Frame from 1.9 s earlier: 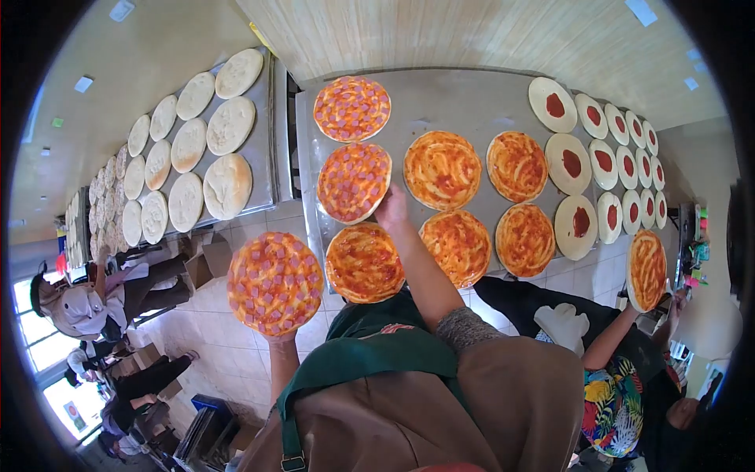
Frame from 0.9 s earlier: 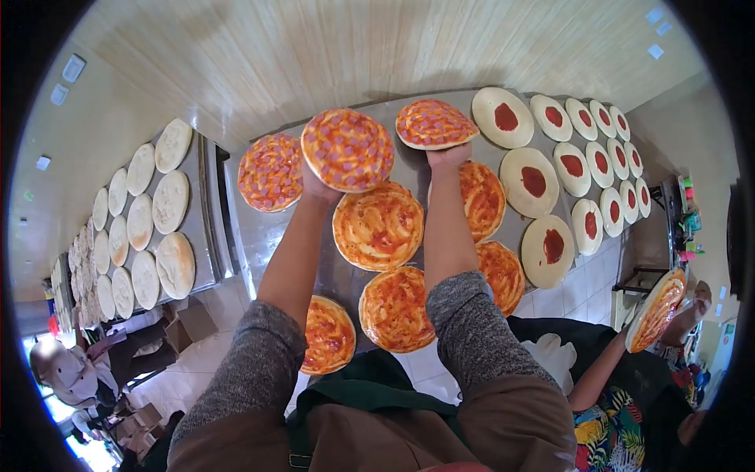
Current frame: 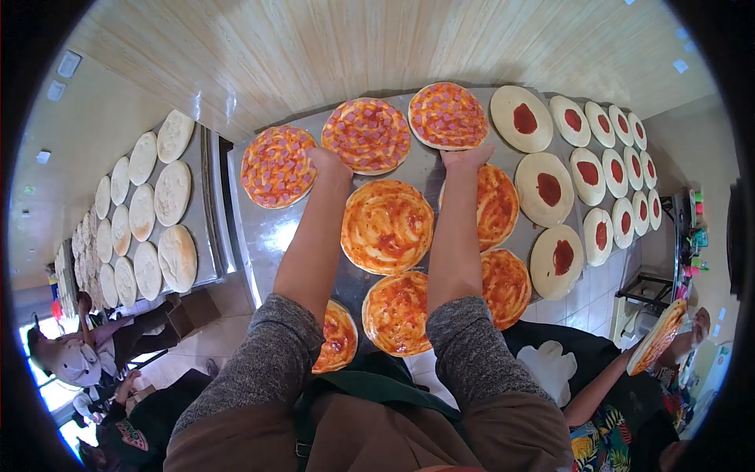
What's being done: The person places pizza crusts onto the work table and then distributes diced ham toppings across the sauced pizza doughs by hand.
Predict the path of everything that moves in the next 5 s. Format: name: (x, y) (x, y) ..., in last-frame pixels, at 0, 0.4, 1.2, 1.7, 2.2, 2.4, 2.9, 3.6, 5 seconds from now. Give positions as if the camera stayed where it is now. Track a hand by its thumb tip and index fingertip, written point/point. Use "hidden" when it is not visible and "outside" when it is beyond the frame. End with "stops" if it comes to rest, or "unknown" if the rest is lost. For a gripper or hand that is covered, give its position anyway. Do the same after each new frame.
sauced pizza crust: (387, 227) (387, 227) (362, 237) (288, 264) (292, 257) stops
sauced pizza crust: (487, 206) (487, 206) (487, 206) (487, 206) (487, 206) (478, 205) (437, 208) (406, 222) (406, 222)
left hand: (311, 143)/(336, 138) (308, 142)/(328, 142) (292, 238)/(337, 242) (228, 279)/(265, 273) (228, 275)/(253, 270) (232, 275)/(253, 270) (253, 358)/(268, 359) (274, 366)/(308, 362) (279, 358)/(307, 353)
right hand: (491, 142)/(475, 114) (486, 133)/(472, 120) (428, 220)/(410, 234) (343, 239)/(342, 249) (534, 198)/(521, 207) (541, 203)/(517, 207) (514, 189)/(488, 205) (410, 184)/(405, 196) (344, 259)/(348, 250)

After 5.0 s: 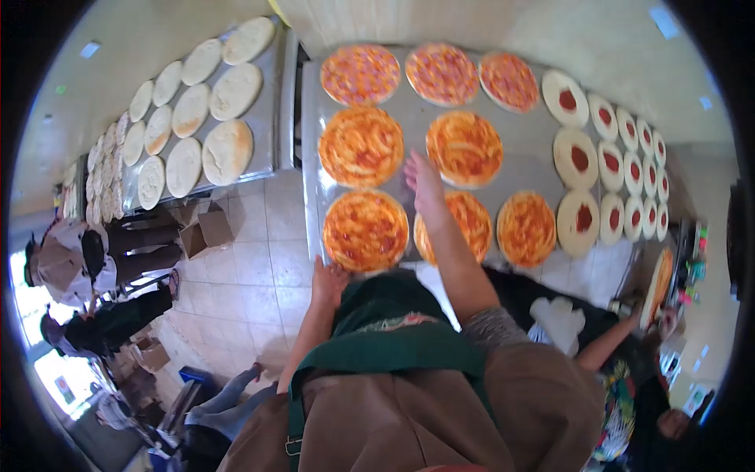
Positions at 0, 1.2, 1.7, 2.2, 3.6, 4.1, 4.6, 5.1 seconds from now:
left hand: (316, 255)/(341, 258) (280, 287)/(290, 284) (281, 288)/(290, 285) (280, 286)/(289, 282) (355, 215)/(378, 206) (347, 170)/(359, 166) (345, 156)/(358, 152) (341, 164)/(351, 164)
right hand: (417, 154)/(414, 155) (420, 230)/(426, 228) (429, 228)/(433, 228) (443, 226)/(438, 226) (362, 242)/(368, 230) (328, 204)/(325, 185) (375, 136)/(363, 148) (367, 162)/(368, 155)

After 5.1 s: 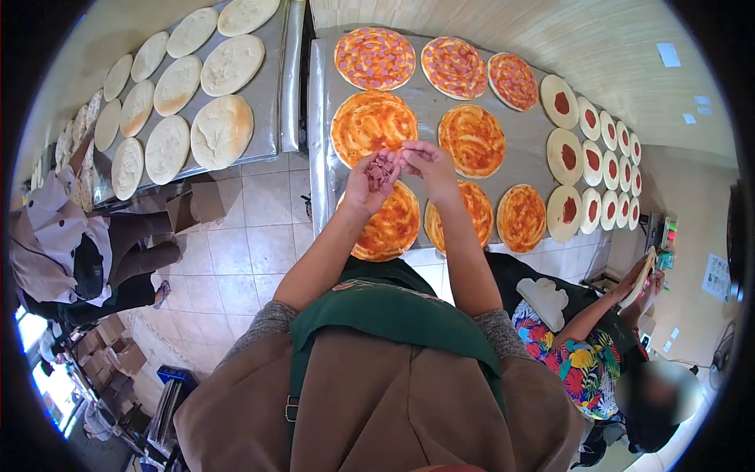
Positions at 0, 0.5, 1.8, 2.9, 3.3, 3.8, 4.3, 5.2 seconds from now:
handful of diced ham: (379, 172) (331, 168) (304, 178) (305, 178) (321, 168) (314, 183) (313, 184) (322, 179)
left hand: (372, 152)/(384, 152) (321, 154)/(330, 146) (291, 167)/(300, 158) (291, 168)/(302, 158) (306, 159)/(317, 148) (302, 171)/(312, 161) (301, 171)/(311, 162) (311, 168)/(322, 158)
right hand: (406, 152)/(404, 145) (389, 161)/(387, 161) (345, 151)/(354, 152) (357, 161)/(359, 159) (333, 177)/(338, 167) (371, 169)/(377, 171) (384, 164)/(388, 162) (349, 171)/(358, 164)

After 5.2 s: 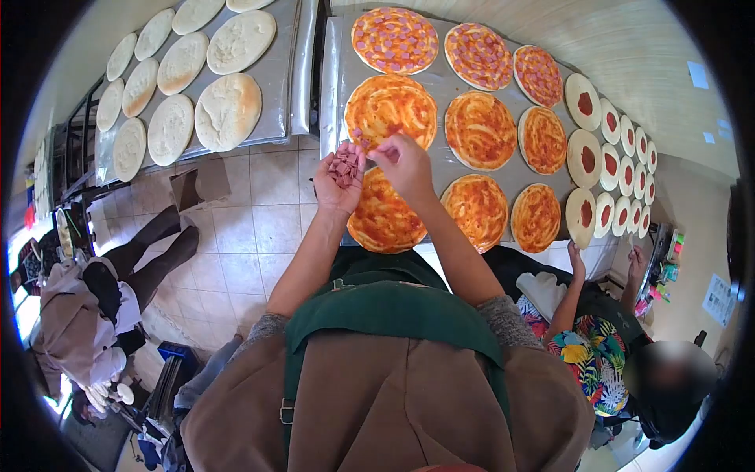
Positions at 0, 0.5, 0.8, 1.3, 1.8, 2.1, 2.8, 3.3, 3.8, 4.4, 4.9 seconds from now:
handful of diced ham: (343, 166) (373, 169) (379, 176) (374, 181) (369, 182) (370, 182) (369, 180) (368, 180) (371, 174) (376, 166) (383, 168)
left hand: (332, 154)/(344, 145) (366, 152)/(378, 149) (372, 158)/(384, 155) (368, 165)/(381, 163) (363, 164)/(376, 164) (363, 163)/(377, 162) (363, 163)/(377, 161) (362, 162)/(377, 157) (364, 157)/(380, 154) (373, 145)/(388, 143) (379, 146)/(393, 141)
right hand: (372, 161)/(383, 154) (389, 164)/(390, 155) (421, 158)/(420, 152) (428, 149)/(429, 146) (432, 137)/(436, 140) (438, 131)/(441, 133) (444, 124)/(442, 125) (436, 118)/(440, 117) (434, 103)/(437, 101) (391, 151)/(395, 146) (399, 153)/(402, 149)

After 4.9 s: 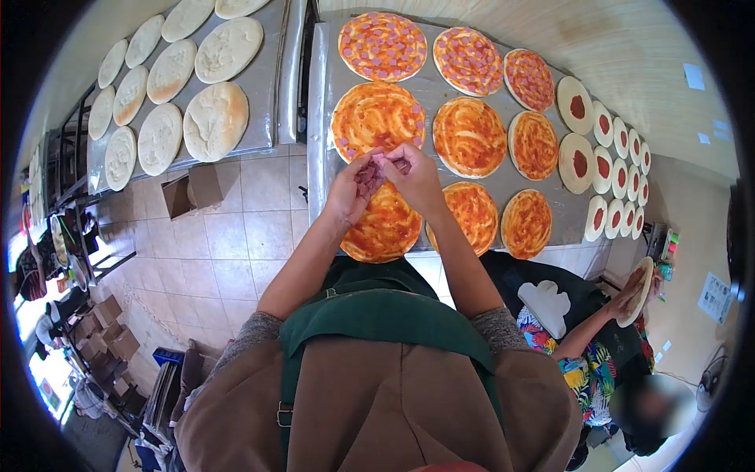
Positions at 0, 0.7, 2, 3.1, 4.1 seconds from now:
handful of diced ham: (368, 178) (361, 174) (347, 172) (335, 175) (334, 179)
left hand: (363, 156)/(378, 151) (358, 154)/(369, 152) (340, 156)/(351, 154) (329, 156)/(341, 153) (331, 162)/(341, 156)
right hand: (383, 163)/(387, 159) (411, 131)/(407, 125) (408, 86)/(414, 87) (377, 84)/(381, 82) (345, 142)/(344, 139)

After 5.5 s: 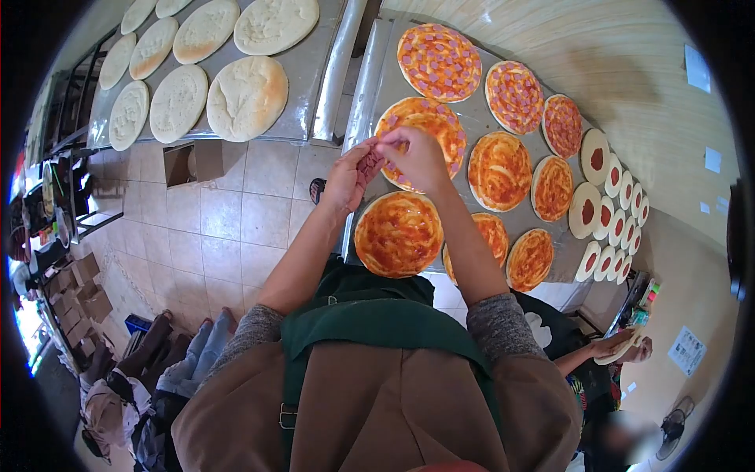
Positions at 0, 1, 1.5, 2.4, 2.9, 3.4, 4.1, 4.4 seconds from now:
handful of diced ham: (368, 166) (367, 167) (371, 168) (382, 186) (394, 200) (388, 199) (381, 200) (381, 199)
left hand: (364, 145)/(377, 141) (370, 151)/(377, 143) (364, 153)/(379, 150) (377, 169)/(391, 167) (401, 186)/(408, 182) (395, 185)/(400, 179) (389, 186)/(393, 180) (387, 185)/(392, 180)
right hand: (386, 146)/(391, 143) (408, 103)/(409, 104) (384, 159)/(389, 156) (402, 170)/(407, 166) (415, 182)/(415, 179) (431, 175)/(433, 173) (419, 166)/(428, 165) (422, 166)/(429, 162)

